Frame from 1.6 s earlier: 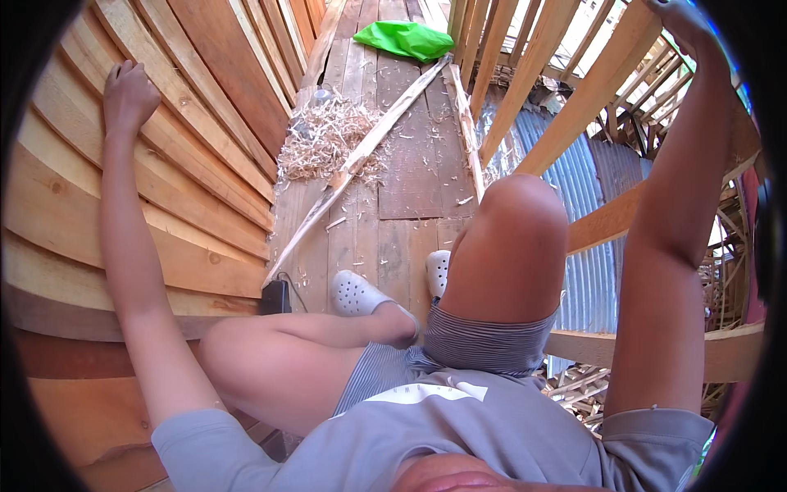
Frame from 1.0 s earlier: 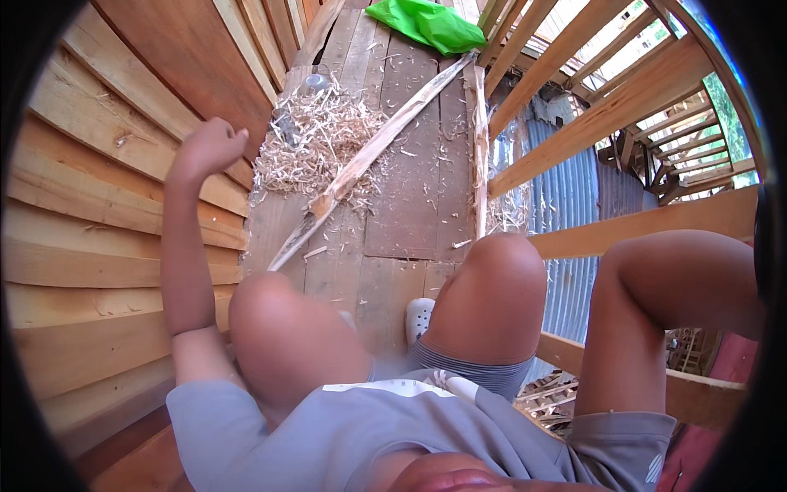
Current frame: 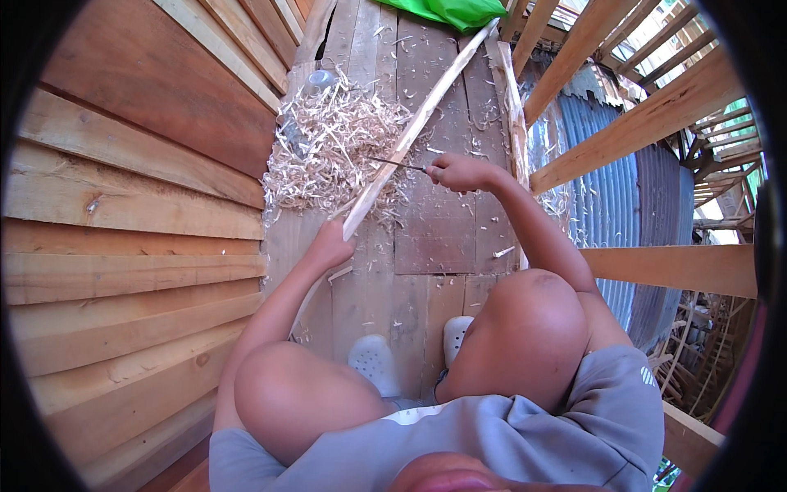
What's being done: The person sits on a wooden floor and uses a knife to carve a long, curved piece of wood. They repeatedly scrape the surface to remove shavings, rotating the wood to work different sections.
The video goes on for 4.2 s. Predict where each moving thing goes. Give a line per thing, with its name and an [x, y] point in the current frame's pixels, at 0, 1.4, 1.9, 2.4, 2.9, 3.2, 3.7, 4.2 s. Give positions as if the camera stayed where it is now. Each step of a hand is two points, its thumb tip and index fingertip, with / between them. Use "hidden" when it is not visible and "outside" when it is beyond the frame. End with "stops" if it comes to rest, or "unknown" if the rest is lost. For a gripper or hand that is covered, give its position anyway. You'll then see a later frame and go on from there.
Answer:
long curved piece of wood: [379, 182] [393, 186] [386, 182] [387, 173] [388, 172] [386, 170] [383, 173] [362, 151]
metal carving knife: [408, 166] [438, 122] [422, 117] [399, 148] [389, 154] [382, 161] [387, 157] [439, 99]
left hand: [350, 242]/[347, 229] [372, 240]/[358, 216] [357, 235]/[348, 228] [373, 211]/[361, 198] [371, 200]/[362, 190] [369, 196]/[357, 191] [376, 195]/[357, 189] [356, 177]/[338, 165]
right hand: [426, 170]/[438, 182] [441, 130]/[457, 151] [432, 118]/[447, 137] [416, 144]/[430, 161] [407, 149]/[423, 159] [404, 151]/[418, 165] [408, 145]/[421, 161] [430, 105]/[422, 134]

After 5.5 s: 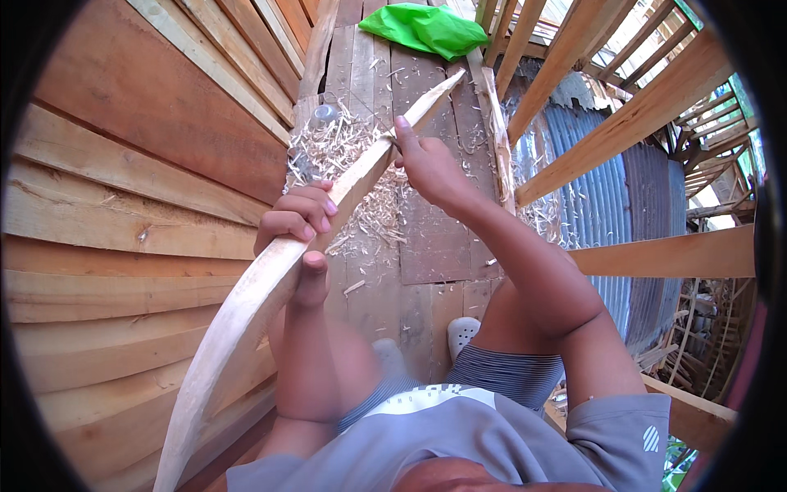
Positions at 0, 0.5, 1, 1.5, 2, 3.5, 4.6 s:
long curved piece of wood: [338, 199] [307, 203] [297, 204] [298, 207] [301, 223] [316, 218] [316, 222]
metal carving knife: [386, 138] [381, 123] [332, 158] [394, 120] [434, 109] [431, 112] [404, 119]
left hand: [322, 266]/[308, 235] [279, 251]/[269, 245] [268, 252]/[262, 247] [267, 271]/[260, 258] [270, 305]/[264, 280] [292, 239]/[267, 239] [310, 261]/[270, 248]
right hand: [399, 126]/[403, 172] [410, 131]/[416, 162] [368, 148]/[386, 176] [415, 115]/[423, 140] [448, 122]/[451, 144] [438, 120]/[450, 150] [418, 122]/[433, 148]

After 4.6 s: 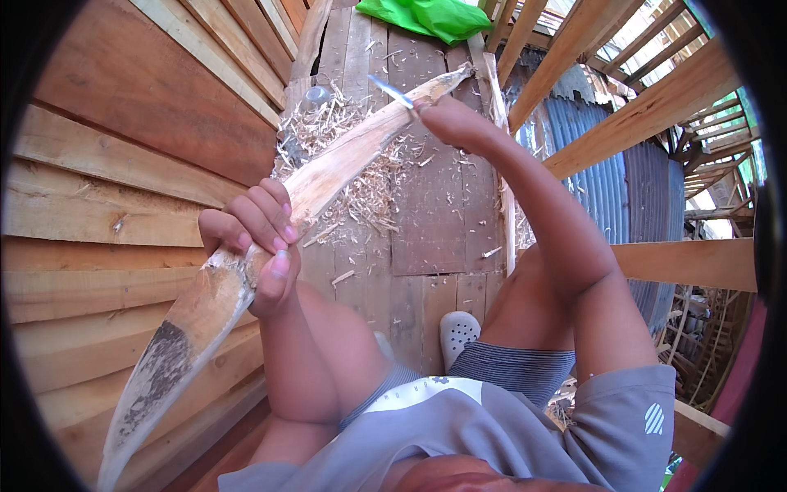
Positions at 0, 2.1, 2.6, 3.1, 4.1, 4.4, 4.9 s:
long curved piece of wood: [295, 209] [312, 238] [322, 232] [308, 222] [273, 202] stops
metal carving knife: [401, 98] [378, 114] [379, 114] [369, 116] [383, 115] [374, 119] [374, 120]
left hand: [287, 255]/[241, 239] [321, 295]/[269, 278] [327, 298]/[274, 281] [302, 263]/[252, 247] [243, 226]/[217, 217] [241, 226]/[219, 223] [239, 219]/[222, 221]
right hand: [416, 102]/[432, 131] [422, 115]/[433, 132] [421, 124]/[425, 132] [411, 122]/[430, 143] [408, 129]/[424, 141] [400, 124]/[415, 153] [403, 115]/[412, 146]

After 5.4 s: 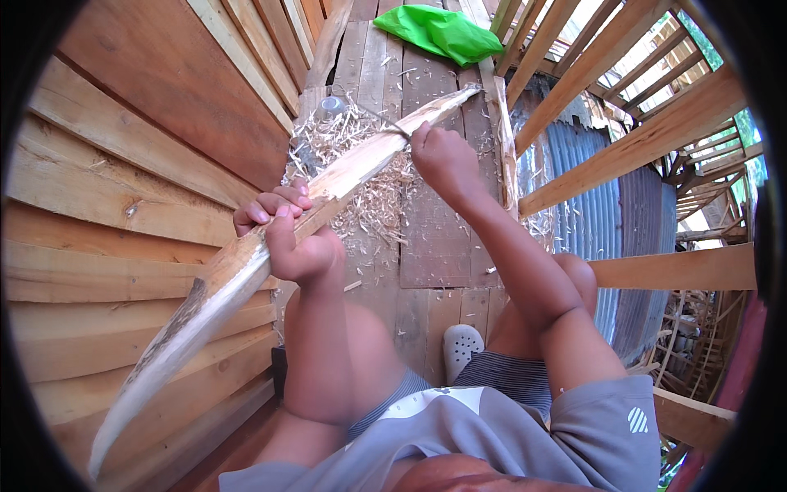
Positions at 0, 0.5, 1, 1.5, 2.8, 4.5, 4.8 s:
long curved piece of wood: [310, 205] [303, 211] [295, 218] [291, 213] [317, 39] hidden hidden
metal carving knife: [393, 125] [428, 121] [422, 126] [492, 151] [423, 196] [490, 234] [439, 228]
left hand: [282, 213]/[261, 217] [268, 225]/[245, 224] [262, 236]/[239, 233] [253, 231]/[230, 231] outside unknown
right hand: [419, 128]/[425, 155] [443, 132]/[444, 157] [438, 134]/[438, 161] [483, 159]/[487, 173] [446, 157]/[467, 150] [471, 246]/[481, 249] [436, 254]/[447, 240]

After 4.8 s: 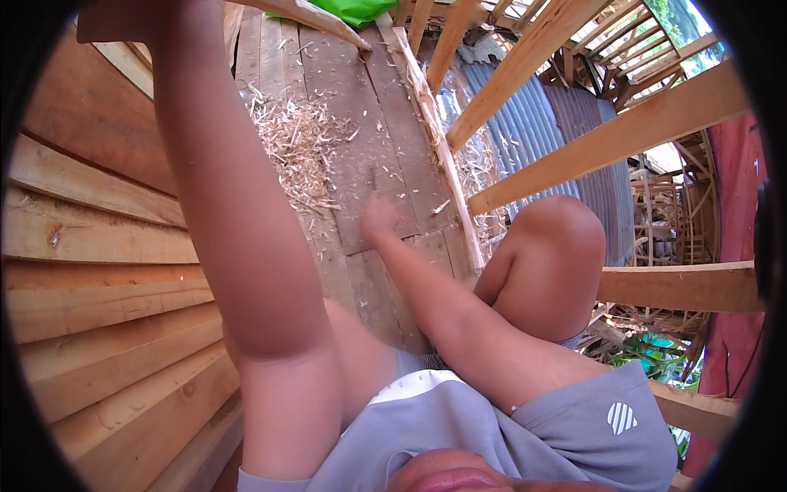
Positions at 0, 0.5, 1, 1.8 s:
long curved piece of wood: hidden hidden [259, 31] outside
metal carving knife: [373, 186] [444, 216] [395, 172] [378, 147]
right hand: [377, 212]/[385, 195] [408, 222]/[440, 218] [370, 203]/[377, 193] [370, 172]/[375, 166]

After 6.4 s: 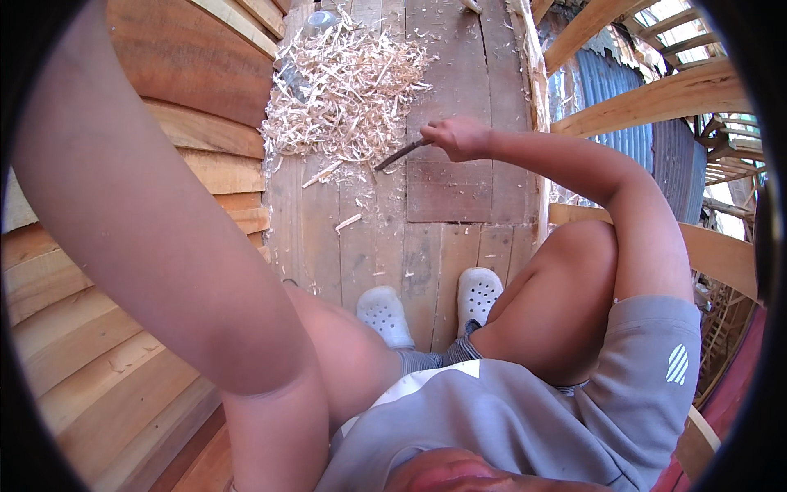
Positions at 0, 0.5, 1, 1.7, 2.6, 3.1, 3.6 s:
long curved piece of wood: hidden hidden outside hidden [128, 68] [142, 57] [105, 69]
metal carving knife: [407, 150] [376, 194] [371, 222] hidden outside outside outside
right hand: [442, 148]/[429, 145] [413, 179]/[404, 175] [394, 204]/[390, 199] [399, 129]/[408, 126] outside/[419, 38] outside/[451, 28] outside/[422, 33]

